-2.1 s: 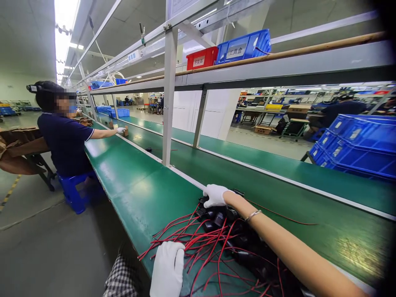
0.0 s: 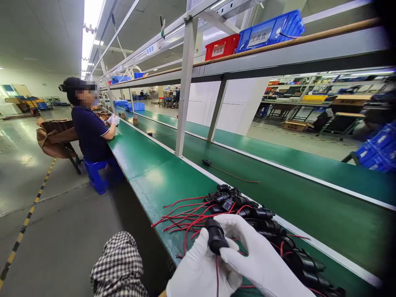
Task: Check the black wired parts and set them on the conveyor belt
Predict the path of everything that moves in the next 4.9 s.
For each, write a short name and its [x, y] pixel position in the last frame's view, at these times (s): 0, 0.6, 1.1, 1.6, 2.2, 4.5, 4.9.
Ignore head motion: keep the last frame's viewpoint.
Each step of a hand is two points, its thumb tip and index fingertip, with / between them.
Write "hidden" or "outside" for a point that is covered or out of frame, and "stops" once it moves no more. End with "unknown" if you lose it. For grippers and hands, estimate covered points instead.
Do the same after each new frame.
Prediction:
black part with wires: [216, 236] [214, 230] [218, 246] [213, 231] [211, 230] [218, 170] [218, 170]
black part with wires: hidden hidden hidden hidden hidden [206, 248] [201, 230]
left hand: [205, 230]/[230, 238] [204, 230]/[227, 240] [222, 258]/[226, 233] [225, 250]/[217, 242] [200, 224]/[220, 260] [201, 254]/[223, 260] [195, 226]/[213, 236]
right hand: [227, 250]/[212, 226] [226, 247]/[214, 221] [225, 263]/[217, 228] [219, 233]/[220, 234] unknown

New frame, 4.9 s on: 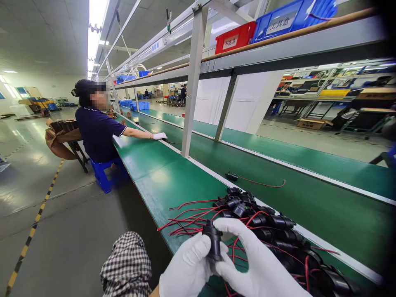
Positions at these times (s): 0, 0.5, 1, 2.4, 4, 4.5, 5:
left hand: [207, 238]/[226, 249] [201, 227]/[219, 231] [226, 264]/[218, 237] [194, 232]/[217, 277] [203, 236]/[208, 248] [203, 238]/[210, 250] [210, 218]/[210, 212]
right hand: [226, 260]/[214, 229] [217, 245]/[210, 234] [223, 263]/[220, 224] [213, 237]/[212, 237] unknown

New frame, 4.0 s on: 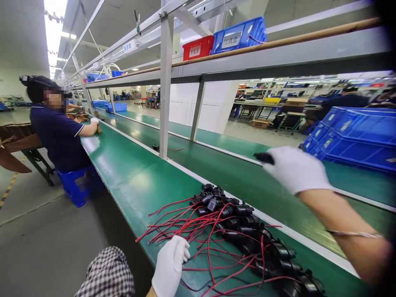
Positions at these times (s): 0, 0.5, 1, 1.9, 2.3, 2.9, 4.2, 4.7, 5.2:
black part with wires: hidden hidden [198, 208] [193, 258] [194, 250] [187, 244] [193, 244] [186, 242] [277, 149]
left hand: [181, 239]/[187, 249] [182, 241]/[189, 251] [186, 220]/[187, 214] [197, 265]/[206, 253] [185, 245]/[199, 254] [175, 237]/[197, 265] [202, 260]/[192, 244] [174, 233]/[198, 267] [174, 239]/[177, 236]

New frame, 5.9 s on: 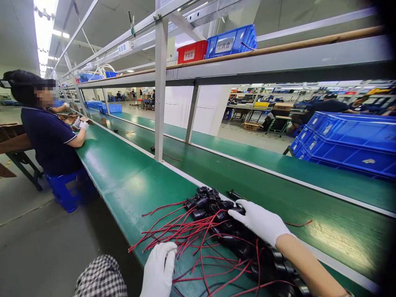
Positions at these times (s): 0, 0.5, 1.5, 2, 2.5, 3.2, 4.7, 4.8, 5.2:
black part with wires: [238, 211] [233, 211] [182, 255] [176, 268] [186, 283] [186, 250] [180, 252] [179, 252] [184, 256]
left hand: [172, 251]/[176, 249] [169, 249]/[175, 248] [175, 255]/[195, 258] [170, 267]/[198, 276] [184, 283]/[199, 272] [172, 237]/[208, 254] [164, 244]/[193, 281] [164, 242]/[191, 285] [171, 241]/outside
right hand: [232, 207]/[236, 204] [227, 211]/[232, 210] [193, 260]/[187, 232] [201, 262]/[194, 268] [194, 271]/[195, 279] [192, 255]/[183, 239] [191, 259]/[181, 247] [188, 257]/[179, 244] [183, 261]/[173, 242]

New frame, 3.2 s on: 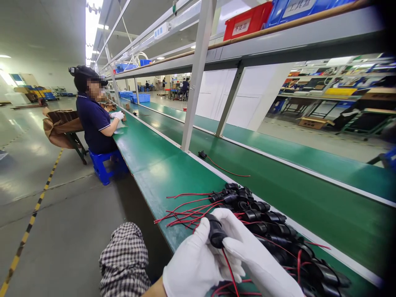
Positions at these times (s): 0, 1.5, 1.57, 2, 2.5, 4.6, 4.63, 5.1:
black part with wires: [215, 231] [210, 230] [209, 230] [213, 235] [343, 163] [232, 169] stops
left hand: [202, 216]/[238, 242] [193, 220]/[220, 259] [193, 219]/[218, 261] [198, 221]/[217, 278] [187, 223]/[191, 220] [222, 264]/[212, 236] [223, 265]/[213, 237] [219, 257]/[209, 241]
right hand: [223, 236]/[211, 222] [223, 238]/[209, 228] [219, 236]/[206, 225] [210, 240]/[200, 222] [312, 165]/[323, 168] [237, 254]/[230, 251] [236, 254]/[227, 250] [227, 247]/[217, 243]

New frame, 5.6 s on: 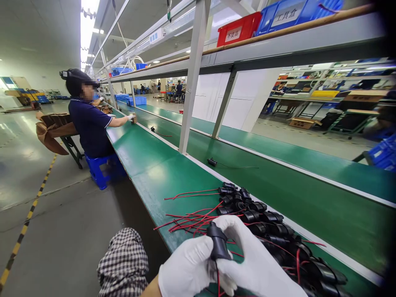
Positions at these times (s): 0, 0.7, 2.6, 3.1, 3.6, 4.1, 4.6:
black part with wires: [218, 243] [218, 248] [318, 166] [278, 173] [248, 178] stops
black part with wires: hidden hidden hidden hidden [224, 191] [199, 213] [210, 250]
left hand: [206, 236]/[222, 255] [222, 257]/[235, 263] [197, 230]/[198, 228] [200, 231]/[202, 232] [191, 223]/[199, 228] [199, 208]/[206, 209] [208, 255]/[221, 253]
right hand: [219, 258]/[217, 235] [223, 267]/[219, 241] [294, 167]/[298, 171] [250, 183]/[255, 181] [220, 182]/[223, 182] [199, 217]/[194, 210] [227, 245]/[217, 251]

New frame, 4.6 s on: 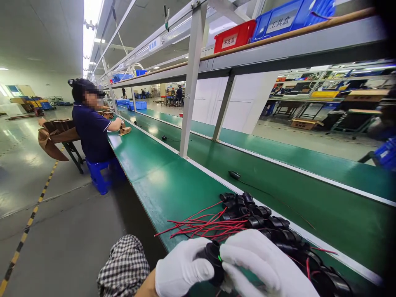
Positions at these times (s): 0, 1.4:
black part with wires: [213, 262] [218, 245]
left hand: [211, 268]/[225, 264] [207, 241]/[235, 266]
right hand: [231, 256]/[221, 262] [220, 254]/[220, 239]

